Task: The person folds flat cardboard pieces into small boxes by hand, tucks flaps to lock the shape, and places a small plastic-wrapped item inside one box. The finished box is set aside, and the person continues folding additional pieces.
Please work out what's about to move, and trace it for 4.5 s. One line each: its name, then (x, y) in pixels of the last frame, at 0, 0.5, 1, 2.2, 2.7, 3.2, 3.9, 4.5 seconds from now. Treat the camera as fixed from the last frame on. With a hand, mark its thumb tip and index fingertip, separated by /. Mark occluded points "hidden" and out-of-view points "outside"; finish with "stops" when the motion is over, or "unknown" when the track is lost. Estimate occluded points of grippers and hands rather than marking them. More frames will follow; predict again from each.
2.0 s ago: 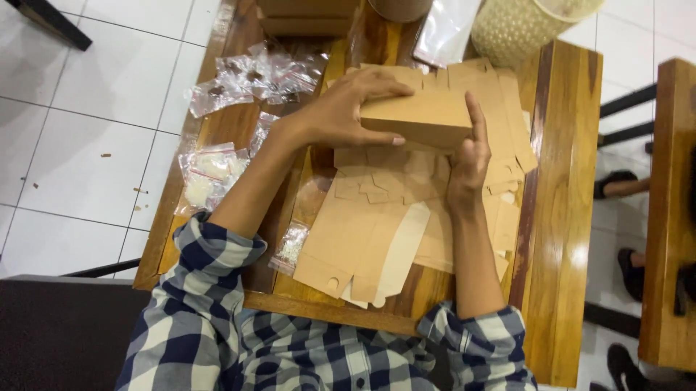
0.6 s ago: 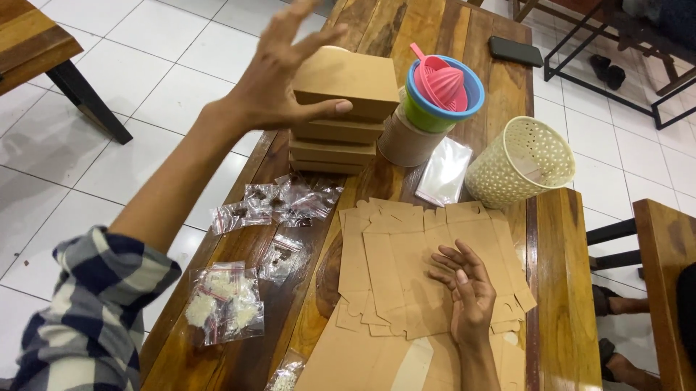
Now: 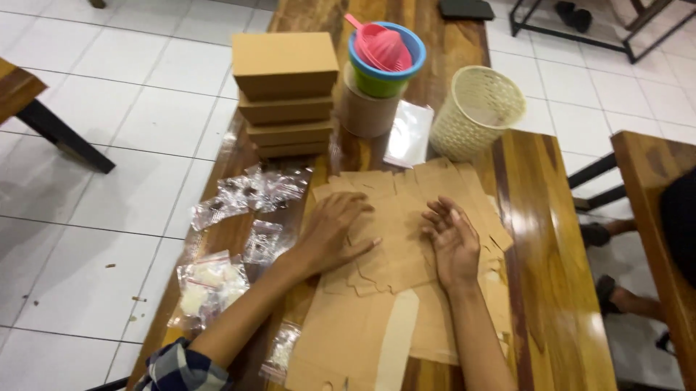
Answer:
flat die-cut cardboard box blank: (402, 230) (413, 220) (416, 226) (380, 228) (366, 250) (361, 253) (354, 255) (351, 255)
left hand: (374, 245)/(373, 213) (390, 265)/(373, 209) (386, 262)/(374, 205) (305, 220)/(308, 215) (288, 271)/(332, 238) (380, 257)/(385, 231) (413, 291)/(411, 253) (410, 298)/(410, 252)
right hand: (458, 215)/(444, 197) (476, 227)/(490, 213) (486, 222)/(499, 217) (474, 232)/(476, 229) (450, 246)/(442, 240) (443, 248)/(446, 241) (423, 236)/(430, 223) (417, 302)/(436, 211)

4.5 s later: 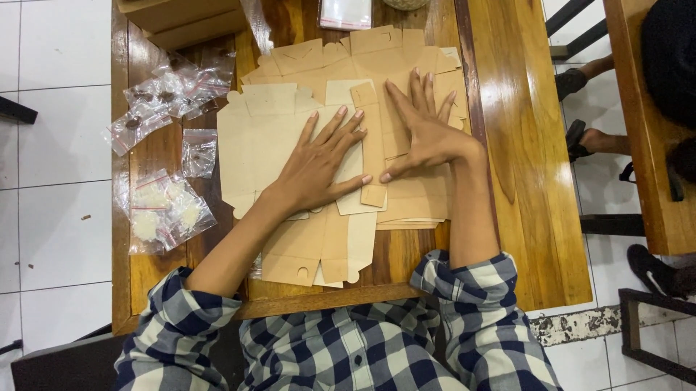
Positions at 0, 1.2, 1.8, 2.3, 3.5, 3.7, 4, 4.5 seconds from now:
right hand: (379, 181)/(388, 79) (375, 140)/(382, 90) (379, 127)/(384, 94) (372, 147)/(378, 90) (379, 184)/(384, 80) (379, 180)/(384, 80) (379, 113)/(385, 87) (376, 118)/(385, 87)

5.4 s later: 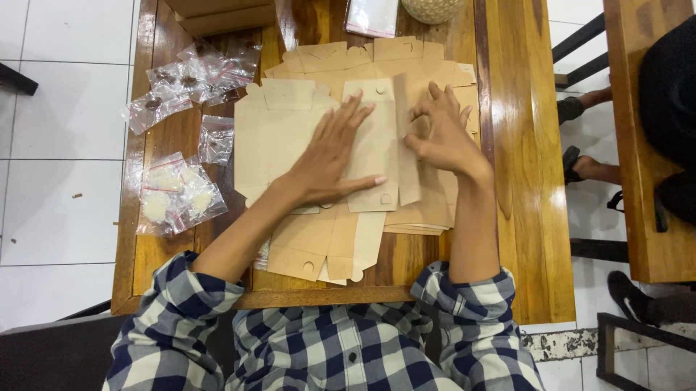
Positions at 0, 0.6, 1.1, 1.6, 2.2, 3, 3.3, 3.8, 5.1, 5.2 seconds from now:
flat die-cut cardboard box blank: (323, 144) (338, 115) (334, 143) (325, 139) (316, 140) stops
left hand: (387, 179)/(375, 105) (251, 111)/(246, 91) (270, 200)/(283, 174) (387, 163)/(379, 107) (377, 170)/(389, 136) (377, 173)/(384, 127) stops
right hand: (401, 145)/(407, 126) (446, 104)/(453, 94) (419, 140)/(412, 136) (416, 141)/(403, 117) (387, 174)/(392, 96) (387, 119)/(392, 92) (382, 146)/(392, 90) (389, 164)/(392, 89) (385, 155)/(392, 89) (386, 137)/(392, 90)

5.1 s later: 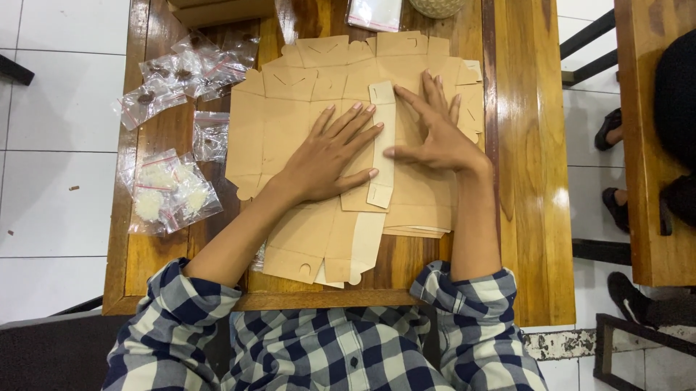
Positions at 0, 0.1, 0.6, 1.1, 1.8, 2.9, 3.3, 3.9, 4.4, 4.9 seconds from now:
flat die-cut cardboard box blank: (312, 138) (311, 138) (312, 139) (311, 139) (310, 138) (344, 106) (347, 114) stops
left hand: (377, 173)/(383, 125) (376, 173)/(383, 124) (376, 173)/(383, 125) (377, 174)/(383, 129) (380, 172)/(376, 106) (281, 74)/(310, 73) (290, 97)/(260, 53) (298, 203)/(307, 180) (327, 200)/(322, 180) (348, 215)/(383, 200)
right hand: (385, 155)/(394, 86) (386, 136)/(393, 87) (391, 117)/(396, 88) (385, 181)/(391, 93) (393, 114)/(401, 104) (360, 183)/(346, 181) (405, 137)/(396, 127) (430, 176)/(425, 176) (414, 192)/(398, 185) (406, 192)/(387, 186)

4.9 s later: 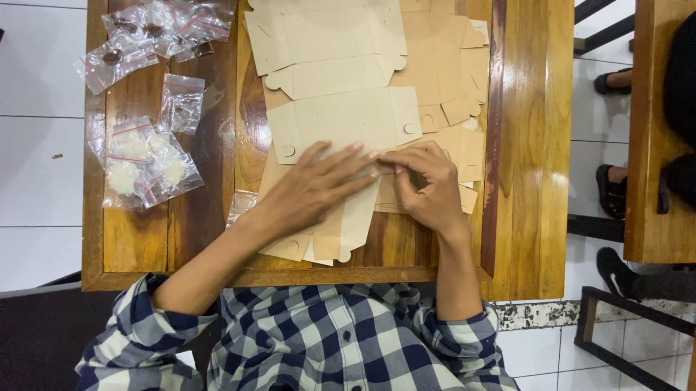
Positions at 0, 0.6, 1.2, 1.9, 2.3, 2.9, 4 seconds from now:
left hand: (338, 190)/(375, 175) (337, 188)/(369, 173) (336, 184)/(367, 177) (337, 185)/(367, 177) (336, 184)/(367, 176) (334, 184)/(366, 176) (325, 186)/(365, 168)
right hand: (400, 167)/(381, 161) (394, 174)/(401, 115) (382, 170)/(400, 107) (382, 179)/(403, 107) (386, 155)/(409, 103) (383, 178)/(409, 100) (382, 172)/(387, 119)

